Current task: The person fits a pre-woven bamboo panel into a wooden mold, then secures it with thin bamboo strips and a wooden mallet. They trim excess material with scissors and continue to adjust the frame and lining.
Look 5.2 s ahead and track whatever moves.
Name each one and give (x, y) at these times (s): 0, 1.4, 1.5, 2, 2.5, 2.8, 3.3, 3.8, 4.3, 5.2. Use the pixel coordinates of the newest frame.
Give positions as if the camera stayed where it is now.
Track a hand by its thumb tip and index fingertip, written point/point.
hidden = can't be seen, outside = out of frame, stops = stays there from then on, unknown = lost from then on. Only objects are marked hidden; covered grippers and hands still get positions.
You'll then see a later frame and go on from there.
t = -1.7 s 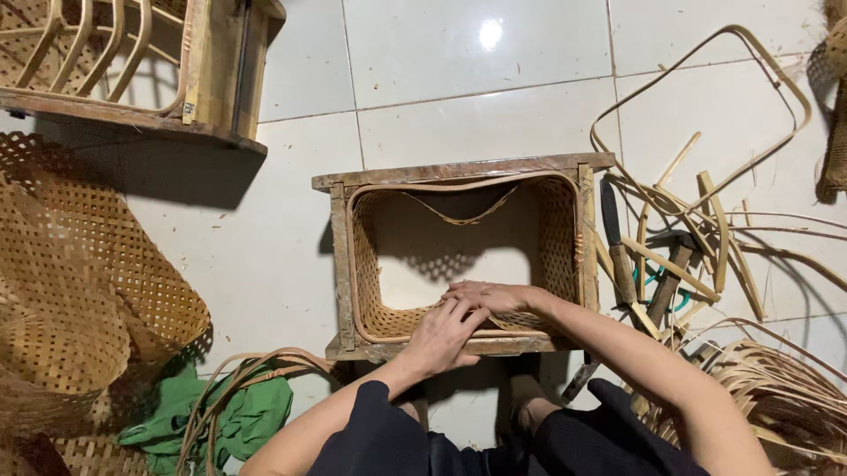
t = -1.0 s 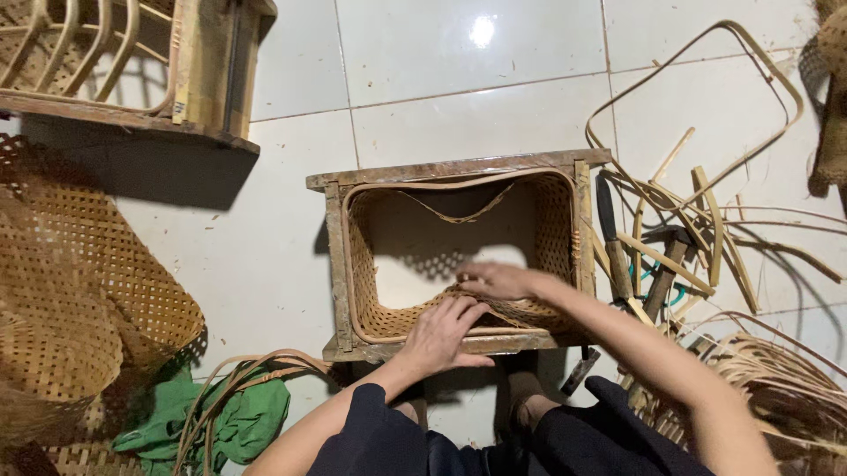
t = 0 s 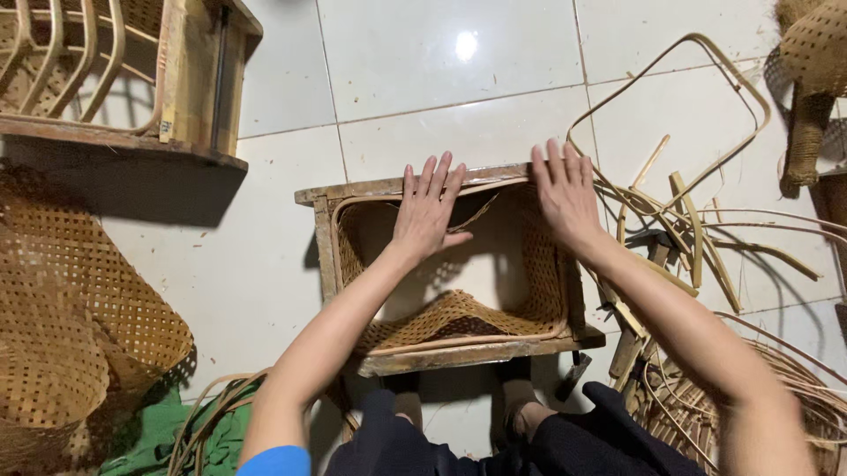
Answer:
woven bamboo panel: (453, 313) (455, 313) (455, 313) (457, 314) (454, 313) (451, 314) (456, 327) (448, 329) stops
left hand: (472, 240)/(459, 169) (451, 224)/(465, 239) (449, 224)/(465, 241) (458, 217)/(462, 220) (470, 217)/(454, 159) (460, 219)/(453, 164) (484, 306)/(477, 263) (470, 374)/(474, 332) (471, 372)/(473, 337) (437, 382)/(448, 342)
right hand: (562, 195)/(529, 156) (541, 189)/(544, 172) (542, 189)/(536, 173) (540, 188)/(537, 181) (457, 253)/(462, 246) (444, 233)/(435, 229) (440, 302)/(427, 296) (440, 319)/(429, 315) (440, 335)/(425, 320) (432, 309)/(426, 297)

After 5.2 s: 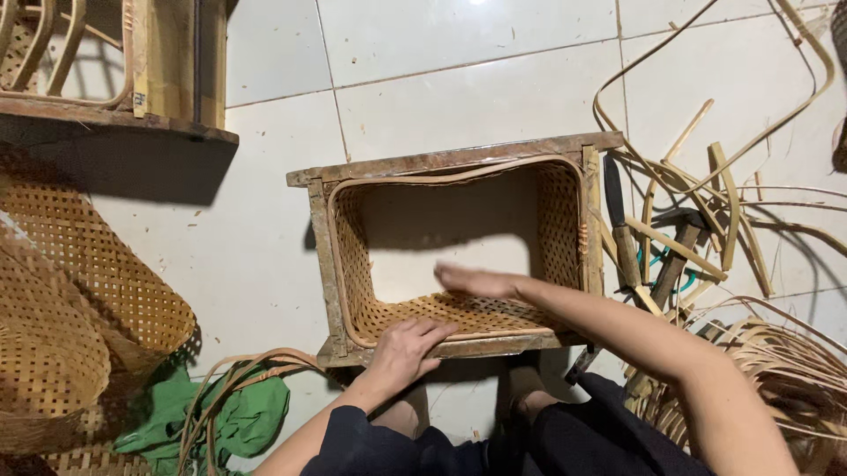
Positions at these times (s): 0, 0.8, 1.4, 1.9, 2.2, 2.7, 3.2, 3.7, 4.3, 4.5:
rectangular bamboo strip hoop: (715, 86) (715, 86) (706, 94) (741, 67) (497, 136) (477, 237) (463, 231) (456, 230) (455, 235) (454, 239)
left hand: (443, 364)/(455, 325) (454, 360)/(481, 323) (442, 361)/(465, 317) (465, 270)/(471, 225) (495, 281)/(521, 274) (488, 303)/(499, 294) (476, 305)/(481, 297) (473, 296)/(473, 286) (428, 204)/(430, 191) (424, 206)/(431, 193)
right hand: (439, 289)/(433, 274) (662, 213)/(659, 200) (661, 240)/(675, 219) (741, 230)/(735, 221) (711, 295)/(678, 285) (555, 169)/(556, 156) (516, 156)/(525, 140) (586, 182)/(562, 162) (561, 238)/(532, 203) (564, 243)/(536, 207)

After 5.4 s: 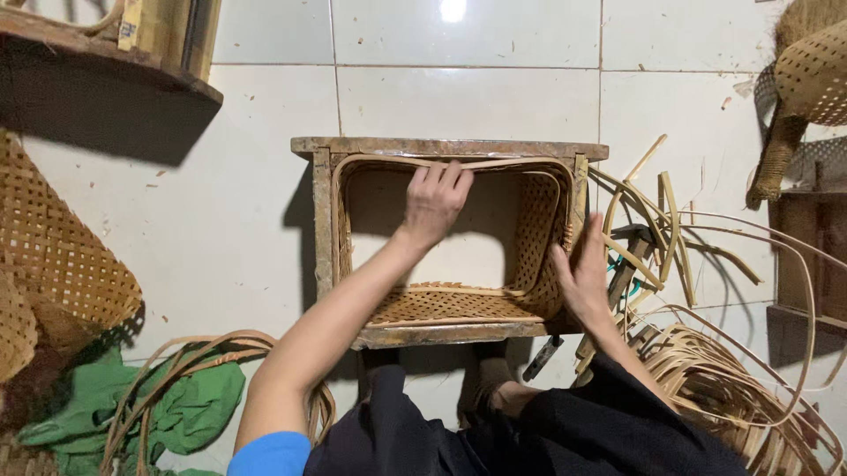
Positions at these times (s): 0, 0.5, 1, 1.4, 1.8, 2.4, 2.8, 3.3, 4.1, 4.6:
left hand: (456, 173)/(459, 171) (463, 166)/(462, 152) (459, 163)/(458, 155) (458, 172)/(455, 163) (421, 201)/(423, 177) (418, 201)/(421, 192) (420, 197)/(420, 203) (394, 227)/(399, 222) (358, 289)/(351, 281) (391, 310)/(420, 309)
right hand: (554, 249)/(597, 217) (547, 229)/(589, 196) (574, 235)/(586, 192) (593, 221)/(607, 197) (547, 230)/(532, 193) (538, 240)/(523, 199) (521, 251)/(498, 213) (446, 289)/(433, 289) (440, 288)/(434, 282) (440, 307)/(439, 310)

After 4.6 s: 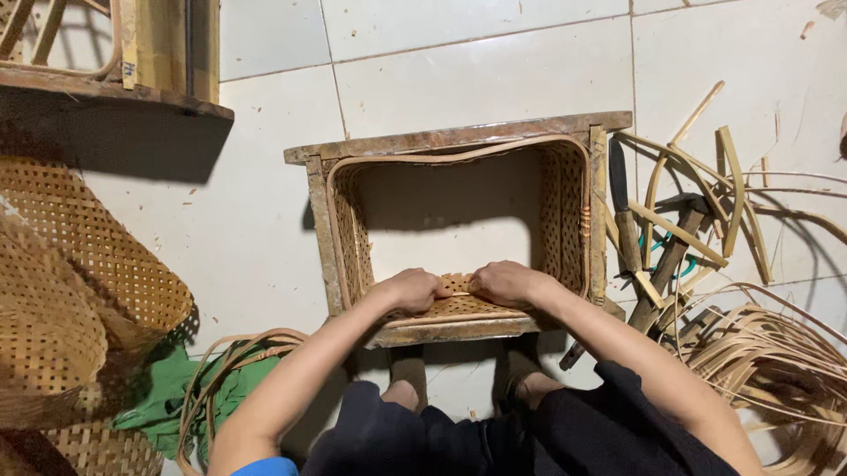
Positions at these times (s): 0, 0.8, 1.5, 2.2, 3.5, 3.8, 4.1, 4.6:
green-handled scissors: (668, 254) (668, 254) (668, 254) (668, 254) (668, 254) (668, 254) (668, 256) (672, 289)
left hand: (422, 297)/(453, 295) (436, 160)/(443, 150) (441, 158)/(440, 140) (448, 232)/(443, 208) (432, 341)/(443, 331) (436, 338)/(444, 320) (462, 336)/(470, 317) (474, 329)/(482, 319)
right hand: (471, 293)/(472, 295) (487, 160)/(467, 145) (487, 145)/(467, 142) (466, 236)/(463, 212) (676, 268)/(672, 259) (662, 271)/(647, 243) (648, 276)/(656, 260) (669, 280)/(662, 284)

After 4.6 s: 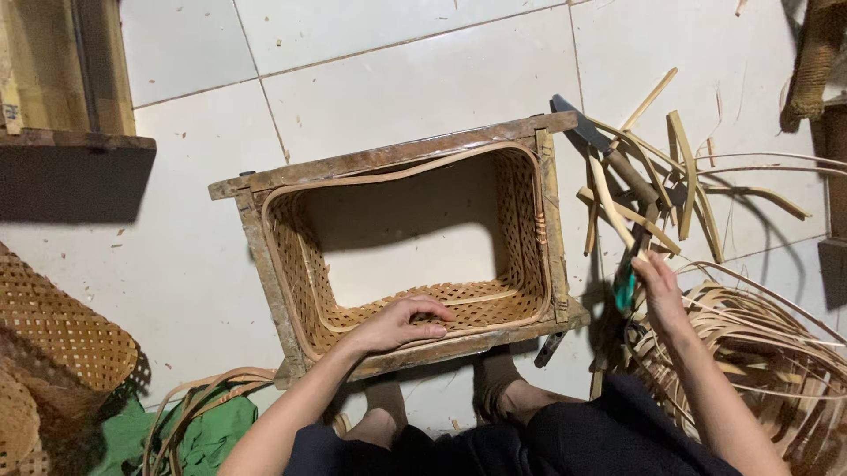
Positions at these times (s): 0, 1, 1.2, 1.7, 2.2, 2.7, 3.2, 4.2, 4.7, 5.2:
green-handled scissors: (630, 271) (501, 328) (500, 325) (492, 326) (478, 324) (473, 320) (468, 315) (446, 321) (439, 322) (430, 324)
left hand: (444, 334)/(452, 321) (445, 321)/(443, 314) (443, 321)/(442, 314) (421, 335)/(424, 317) (419, 328)/(424, 318) (387, 342)/(390, 326) (381, 332)/(385, 325) (381, 327)/(380, 324) (377, 329)/(377, 323) (359, 341)/(360, 330)
right hand: (627, 260)/(622, 264) (513, 323)/(510, 302) (506, 323)/(512, 301) (503, 317)/(503, 302) (480, 340)/(485, 302) (471, 336)/(478, 295) (467, 333)/(472, 287) (448, 336)/(463, 299) (443, 333)/(454, 295) (432, 337)/(442, 293)

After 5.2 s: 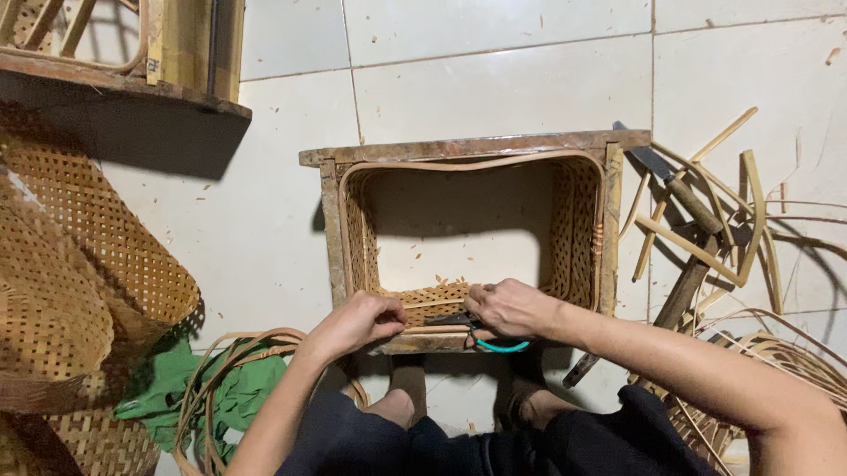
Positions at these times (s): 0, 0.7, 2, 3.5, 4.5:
green-handled scissors: (471, 324) (457, 323) (441, 327) (430, 328) (636, 256)
left hand: (401, 327)/(403, 318) (397, 317)/(400, 311) (385, 316)/(392, 306) (362, 274)/(365, 265) (458, 338)/(462, 319)
right hand: (469, 338)/(483, 299) (457, 329)/(465, 296) (439, 336)/(448, 296) (429, 329)/(437, 299) (620, 236)/(640, 239)

